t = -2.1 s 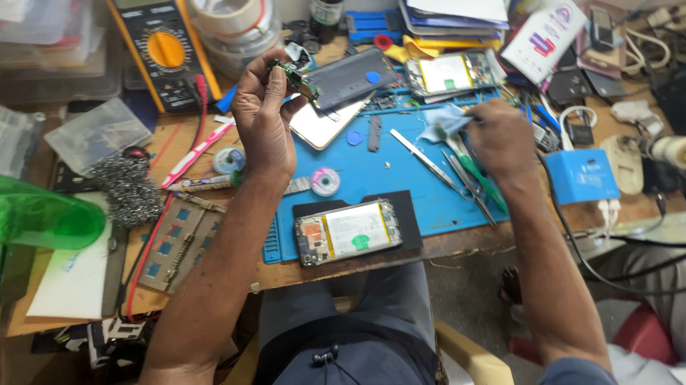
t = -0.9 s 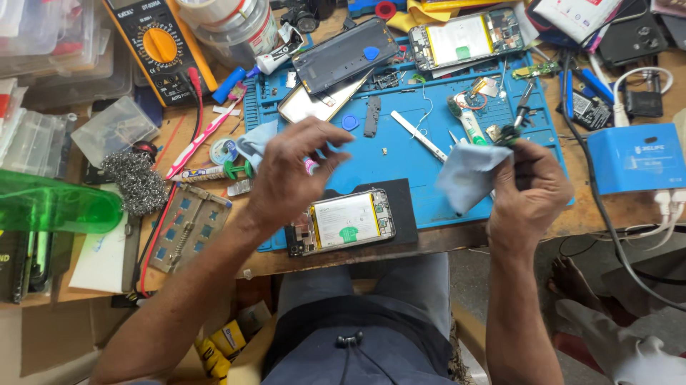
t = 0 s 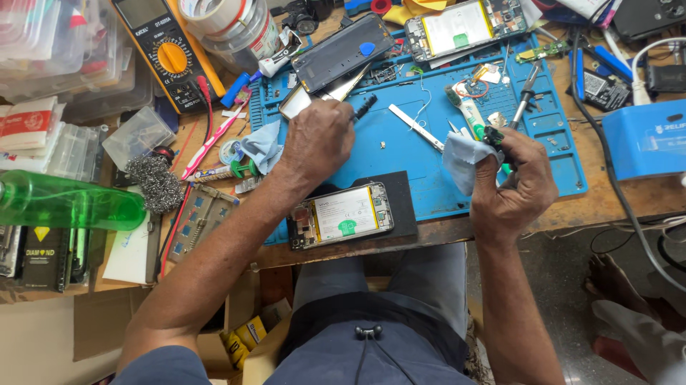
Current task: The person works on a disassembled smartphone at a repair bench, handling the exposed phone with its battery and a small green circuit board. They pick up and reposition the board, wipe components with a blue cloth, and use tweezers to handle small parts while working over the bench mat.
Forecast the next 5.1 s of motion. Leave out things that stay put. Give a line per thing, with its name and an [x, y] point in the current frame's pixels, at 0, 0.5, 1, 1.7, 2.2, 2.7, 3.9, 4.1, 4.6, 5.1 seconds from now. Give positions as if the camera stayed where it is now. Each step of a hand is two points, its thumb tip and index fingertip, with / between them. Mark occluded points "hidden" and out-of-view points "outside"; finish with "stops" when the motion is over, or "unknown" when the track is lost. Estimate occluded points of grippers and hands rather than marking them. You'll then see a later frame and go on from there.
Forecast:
small green circuit board: [494, 138] [474, 136] [541, 136] [519, 134] [609, 186] [626, 201] [493, 210] [520, 208] [551, 209] [461, 134]
light blue cloth: [467, 160] [437, 164] [479, 157] [462, 157] [530, 172] [552, 182] [465, 201] [494, 192] [520, 199] [421, 185]
small black plastic phone bracket: [364, 108] [367, 131] stops
white gold-edged phone case: [316, 94] [316, 94] [316, 94] [329, 75] [315, 87] [302, 99] stops
left hand: [345, 124]/[342, 125] [319, 191]/[305, 147] [326, 133]/[313, 68] [303, 99]/[323, 56] [338, 118]/[352, 87] [440, 118]/[446, 118] [499, 114]/[505, 108] [539, 101]/[533, 98] [559, 89]/[556, 86] [342, 86]/[341, 86]
right hand: [482, 146]/[496, 141] [483, 141]/[498, 135] [529, 147]/[549, 136] [519, 142]/[537, 139] [591, 178]/[600, 172] [596, 185]/[606, 181] [461, 201]/[480, 196] [478, 193]/[497, 192] [503, 193]/[519, 186] [479, 135]/[486, 119]

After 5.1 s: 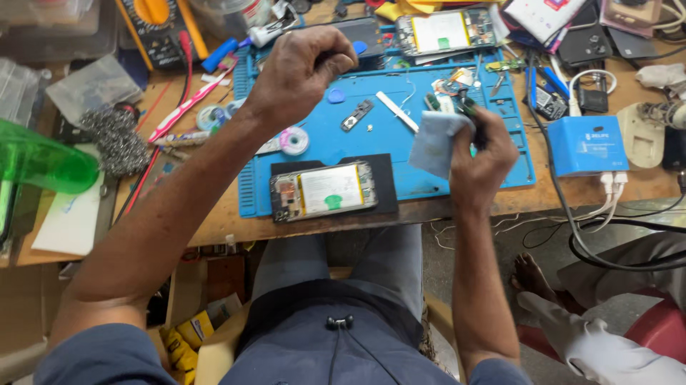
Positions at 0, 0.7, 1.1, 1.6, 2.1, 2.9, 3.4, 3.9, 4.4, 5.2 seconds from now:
small green circuit board: [467, 105] [355, 127] stops
light blue cloth: [436, 142] [359, 145] [363, 137] [310, 131] [310, 131] [310, 131] [310, 131] [345, 127] [368, 104] [332, 102]
tiny black phone component: hidden [317, 71] [343, 104] [339, 103] [342, 109] [347, 114] [333, 101] hidden hidden hidden
left hand: [353, 55]/[352, 55] [312, 76]/[313, 75] [333, 101]/[345, 102] [333, 98]/[342, 111] [339, 104]/[341, 119] [339, 112]/[343, 109] [329, 93]/[331, 96] [329, 95]/[333, 86] [333, 97]/[337, 91] [290, 58]/[289, 45]
right hand: [464, 121]/[470, 107] [420, 139]/[394, 116] [442, 124]/[426, 97] [458, 118]/[453, 73] [341, 124]/[343, 106] [353, 117]/[352, 115] [360, 114]/[363, 107] [375, 151]/[381, 145] [408, 91]/[406, 91] [355, 68]/[353, 57]

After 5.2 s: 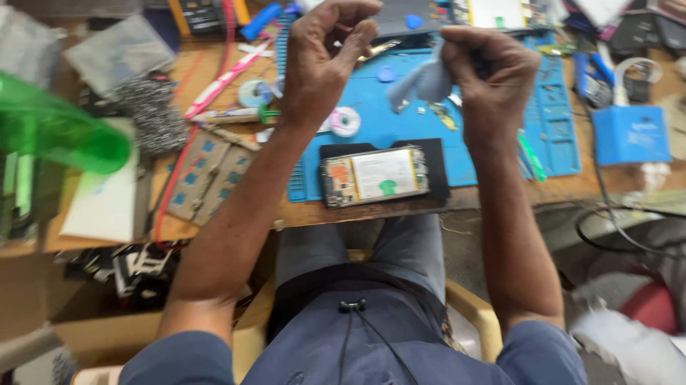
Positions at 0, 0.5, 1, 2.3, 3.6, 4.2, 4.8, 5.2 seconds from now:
small green circuit board: [442, 114] [442, 114] [442, 114] [442, 114] [459, 115] [462, 101] [444, 98] [464, 72]
light blue cloth: [422, 82] [422, 108] [413, 113] [540, 92] stops
tiny black phone component: hidden hidden hidden [406, 77] [499, 120] [497, 115] [477, 94] [477, 93]
left hand: [374, 31]/[375, 16] [412, 79]/[420, 62] [407, 78]/[409, 79] [401, 76]/[402, 71] [434, 109]/[435, 97] [444, 85]/[447, 81] [436, 85]/[443, 71] [440, 91]/[443, 82]
right hand: [443, 46]/[444, 33] [437, 66]/[431, 51] [419, 86]/[422, 75] [556, 75]/[575, 54] [509, 119]/[508, 114] [506, 114]/[505, 110] [495, 89]/[485, 91] [493, 90]/[487, 90]

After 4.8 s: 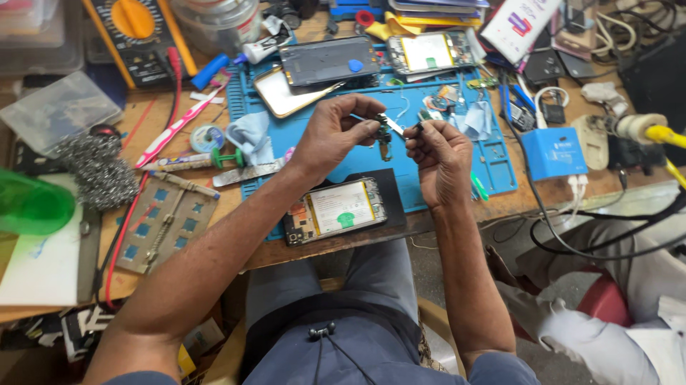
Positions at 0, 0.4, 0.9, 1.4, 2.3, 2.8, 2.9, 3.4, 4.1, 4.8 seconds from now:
small green circuit board: [384, 137] [396, 116] [406, 119] [410, 123] [406, 123] [405, 120] [408, 121] [413, 120] [374, 139] [367, 144]
tiny black phone component: [416, 129] [414, 130] [403, 143] [396, 144] [399, 142] [396, 143] [399, 146] [399, 139] [410, 134] [395, 127]
left hand: [378, 125]/[383, 111] [380, 130]/[382, 123] [380, 138]/[386, 136] [384, 141]/[387, 141] [381, 143]/[386, 143] [382, 141]/[387, 140] [384, 138]/[385, 139] [390, 138]/[392, 133] [378, 122]/[384, 114] [370, 127]/[380, 126]
right hand: [430, 124]/[423, 126] [427, 126]/[422, 126] [415, 139]/[413, 140] [404, 144]/[399, 146] [412, 142]/[404, 139] [408, 149]/[406, 138] [408, 149]/[409, 138] [405, 144]/[411, 137] [417, 140]/[420, 129] [401, 131]/[406, 121]

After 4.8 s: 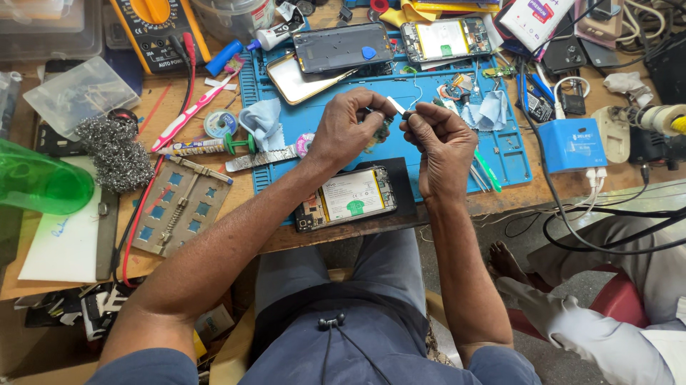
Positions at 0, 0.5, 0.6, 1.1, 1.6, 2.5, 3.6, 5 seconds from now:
small green circuit board: [378, 132] [380, 142] [380, 143] [380, 143] [392, 149] [335, 46] [336, 53] [381, 109]
tiny black phone component: [407, 114] [404, 118] [403, 118] [402, 120] [415, 133] [466, 145] [473, 154] hidden
left hand: [382, 114]/[392, 114] [399, 123]/[401, 125] [399, 123]/[400, 124] [399, 124]/[399, 125] [399, 137]/[408, 131] [329, 38]/[329, 20] [332, 45]/[333, 28] [380, 97]/[385, 88]
right hand: [413, 118]/[419, 108] [407, 120]/[412, 110] [406, 121]/[410, 113] [404, 124]/[407, 114] [419, 134]/[422, 127] [469, 149]/[474, 142] [485, 147]/[489, 145] [464, 141]/[466, 134]

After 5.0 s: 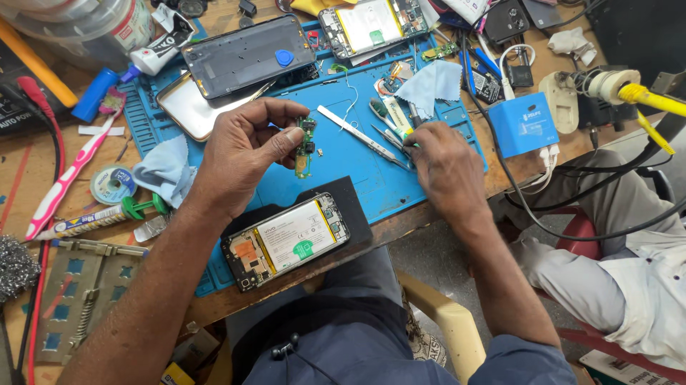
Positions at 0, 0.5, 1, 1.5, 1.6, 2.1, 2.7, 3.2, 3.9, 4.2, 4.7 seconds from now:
small green circuit board: [304, 144] [304, 143] [305, 146] [311, 150] [325, 166] [333, 184] [333, 184] [335, 186] [328, 189] [328, 178] [334, 178]
green and white brush: [394, 128] [412, 119] hidden hidden hidden [390, 198] stops
left hand: [300, 133]/[306, 117] [299, 132]/[303, 116] [300, 133]/[306, 118] [306, 138]/[315, 122] [321, 156]/[328, 141] [333, 170]/[345, 151] [333, 168]/[344, 156] [332, 170]/[341, 160] [333, 168]/[338, 160] [334, 167]/[335, 154] [331, 165]/[335, 153]
right hand: [411, 151]/[412, 144] [423, 162]/[422, 155] [409, 110]/[410, 92] [426, 120]/[432, 118] [397, 142]/[406, 138] [350, 163]/[348, 161] [356, 165]/[351, 164] [360, 166]/[351, 167] [356, 166]/[346, 168] [358, 171]/[359, 158] [347, 171]/[351, 152]

